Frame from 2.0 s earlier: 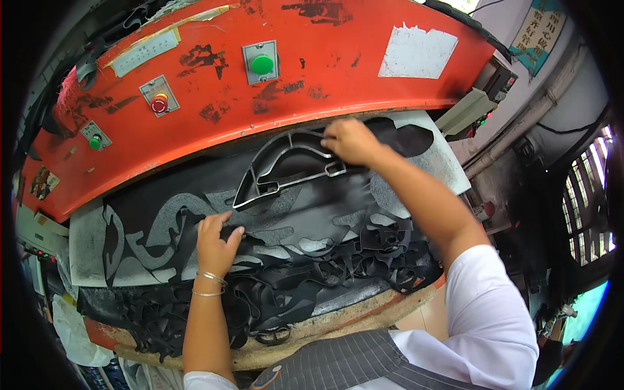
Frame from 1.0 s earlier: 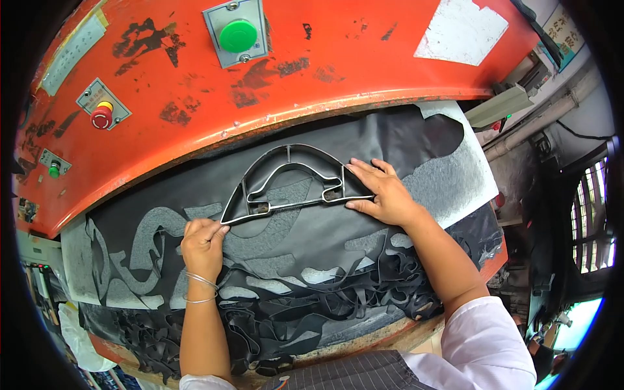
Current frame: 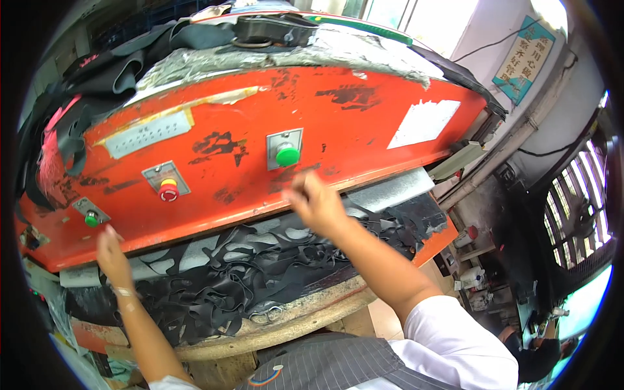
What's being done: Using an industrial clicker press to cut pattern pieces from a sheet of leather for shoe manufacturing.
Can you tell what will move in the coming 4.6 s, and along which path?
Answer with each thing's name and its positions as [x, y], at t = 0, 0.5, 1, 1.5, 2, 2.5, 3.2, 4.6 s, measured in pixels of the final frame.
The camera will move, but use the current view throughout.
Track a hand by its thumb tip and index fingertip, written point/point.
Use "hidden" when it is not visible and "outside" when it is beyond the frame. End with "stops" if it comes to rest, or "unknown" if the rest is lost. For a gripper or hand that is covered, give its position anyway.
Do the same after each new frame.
curved steel cutting die: hidden hidden hidden [303, 230] [286, 227] [424, 204] [424, 219] [345, 227]
black leather sheet with cut-outs: [249, 239] [249, 239] [249, 239] [249, 239] [249, 239] [249, 239] [288, 242] [297, 236]
sliding press table with white cutting board: [263, 249] [283, 242] [315, 252] [326, 275] stops
left hand: [111, 228]/[120, 241] [332, 317]/[321, 309] [349, 328]/[342, 334] [342, 274]/[333, 267] [335, 266]/[327, 251] [348, 255]/[334, 241] [358, 261]/[348, 246] [321, 271]/[313, 261]
right hand: [287, 198]/[296, 190] [378, 244]/[383, 224] [464, 294]/[454, 289] [331, 232]/[327, 221] [294, 215]/[292, 211] [433, 201]/[435, 208] [442, 223]/[443, 211] [372, 235]/[373, 205]

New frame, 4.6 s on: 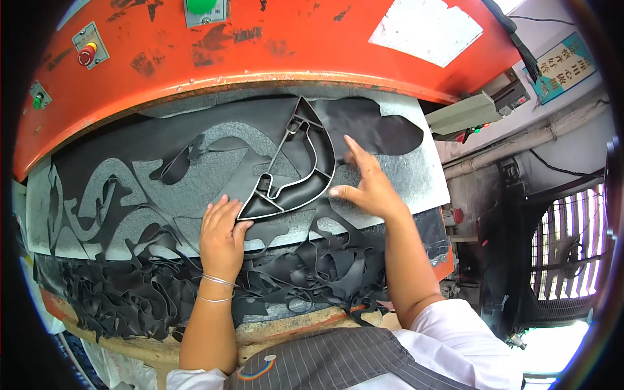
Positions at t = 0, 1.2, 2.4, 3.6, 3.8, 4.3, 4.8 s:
left hand: [248, 222]/[239, 206] [222, 210]/[217, 192] [212, 217]/[208, 205] [211, 212]/[201, 206] [202, 216]/[199, 202] [209, 209]/[203, 199] [205, 206]/[200, 196]
right hand: [333, 188]/[346, 146] [330, 186]/[330, 154] [334, 187]/[333, 161] [333, 181]/[332, 153] [330, 180]/[329, 149] [324, 183]/[325, 153] [324, 180]/[321, 145]

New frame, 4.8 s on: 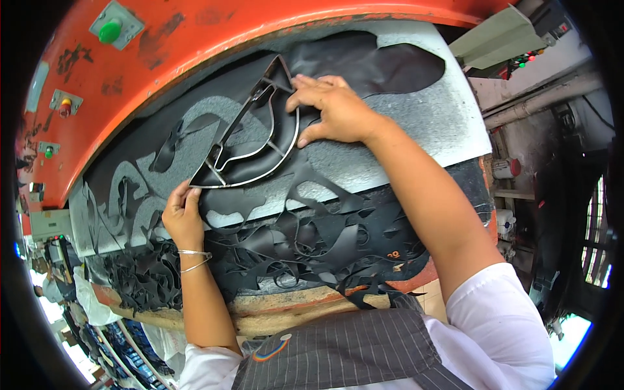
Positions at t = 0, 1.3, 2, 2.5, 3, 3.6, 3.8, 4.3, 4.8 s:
curved steel cutting die: [253, 132] hidden hidden [229, 140] [252, 145] [242, 134] [314, 34] [410, 252] [400, 285]
sliding press table with white cutting board: [273, 200] [273, 200] [180, 221] [219, 193] [263, 198] stops
left hand: [195, 189]/[191, 181] [45, 246]/[47, 250] [215, 328]/[214, 321] [249, 300]/[246, 295] [204, 201]/[175, 173] [203, 200]/[173, 175] [205, 196]/[177, 171] [398, 267]/[391, 218] [398, 305]/[385, 276]
right hand: [303, 145]/[290, 107] [97, 208]/[97, 181] [280, 328]/[279, 305] [305, 318]/[298, 295] [292, 172]/[285, 166] [306, 156]/[291, 148] [384, 124]/[383, 97] [415, 302]/[435, 284] [393, 330]/[398, 294]

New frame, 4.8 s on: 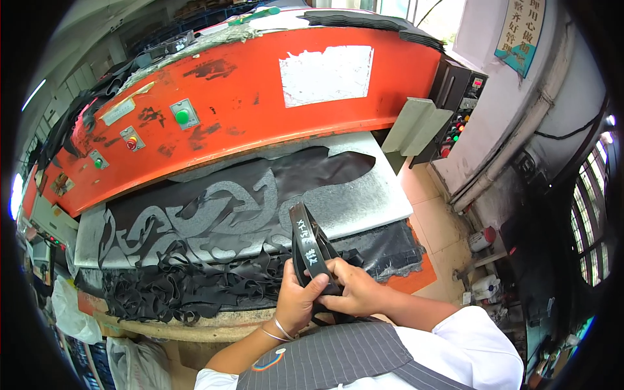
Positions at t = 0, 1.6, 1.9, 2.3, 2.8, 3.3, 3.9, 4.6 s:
curved steel cutting die: [312, 249] [344, 304] [326, 276] [339, 211] [313, 159] [317, 156] [321, 157] [322, 157]
left hand: [317, 271]/[312, 259] outside outside [290, 307]/[284, 298] [290, 304]/[282, 295] [258, 240]/[256, 236] [282, 158]/[276, 140] [284, 162]/[277, 141]
right hand: [321, 301]/[321, 273] [356, 303]/[345, 276] [332, 296]/[327, 270] [351, 247]/[350, 216] [317, 189]/[317, 168] [343, 177]/[350, 148] [344, 170]/[353, 153] [349, 164]/[355, 146]

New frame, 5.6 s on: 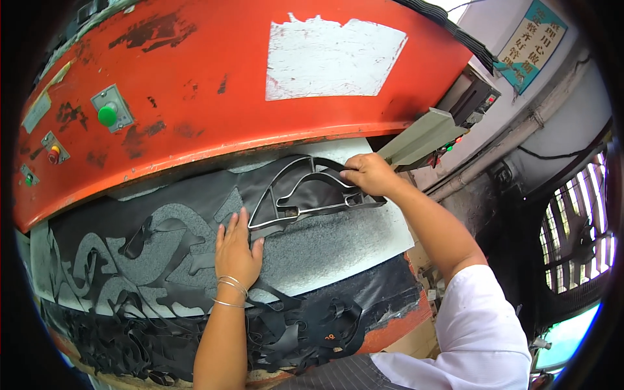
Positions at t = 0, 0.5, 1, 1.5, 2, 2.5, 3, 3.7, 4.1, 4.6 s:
left hand: [257, 242]/[242, 211] [250, 236]/[244, 222] [255, 238]/[246, 223] [252, 242]/[243, 227] [259, 261]/[237, 229] [254, 236]/[246, 222] [251, 238]/[244, 223] [249, 238]/[240, 222] [253, 248]/[232, 224] [261, 258]/[239, 230]
right hand: [340, 176]/[348, 176] [324, 176]/[329, 174] [349, 206]/[346, 175] [348, 206]/[342, 174] [360, 205]/[356, 180] [357, 199]/[354, 176] stops

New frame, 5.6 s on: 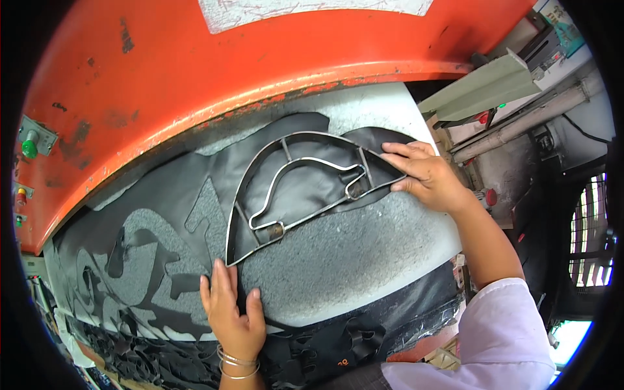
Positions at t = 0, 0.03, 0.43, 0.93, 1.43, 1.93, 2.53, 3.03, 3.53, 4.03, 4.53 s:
curved steel cutting die: [300, 187] [302, 185] [302, 184] [303, 193] [296, 207] [296, 210] [362, 177] [315, 164] [317, 162] [309, 159] [322, 156]
right hand: [395, 189]/[384, 156] [395, 190]/[384, 156] [399, 194]/[387, 158] [395, 190]/[385, 154] [284, 188]/[264, 169] [264, 195]/[251, 184] [435, 167]/[432, 144] [367, 176]/[372, 165] [368, 175]/[377, 160] [339, 205]/[361, 170] [354, 201]/[376, 172]

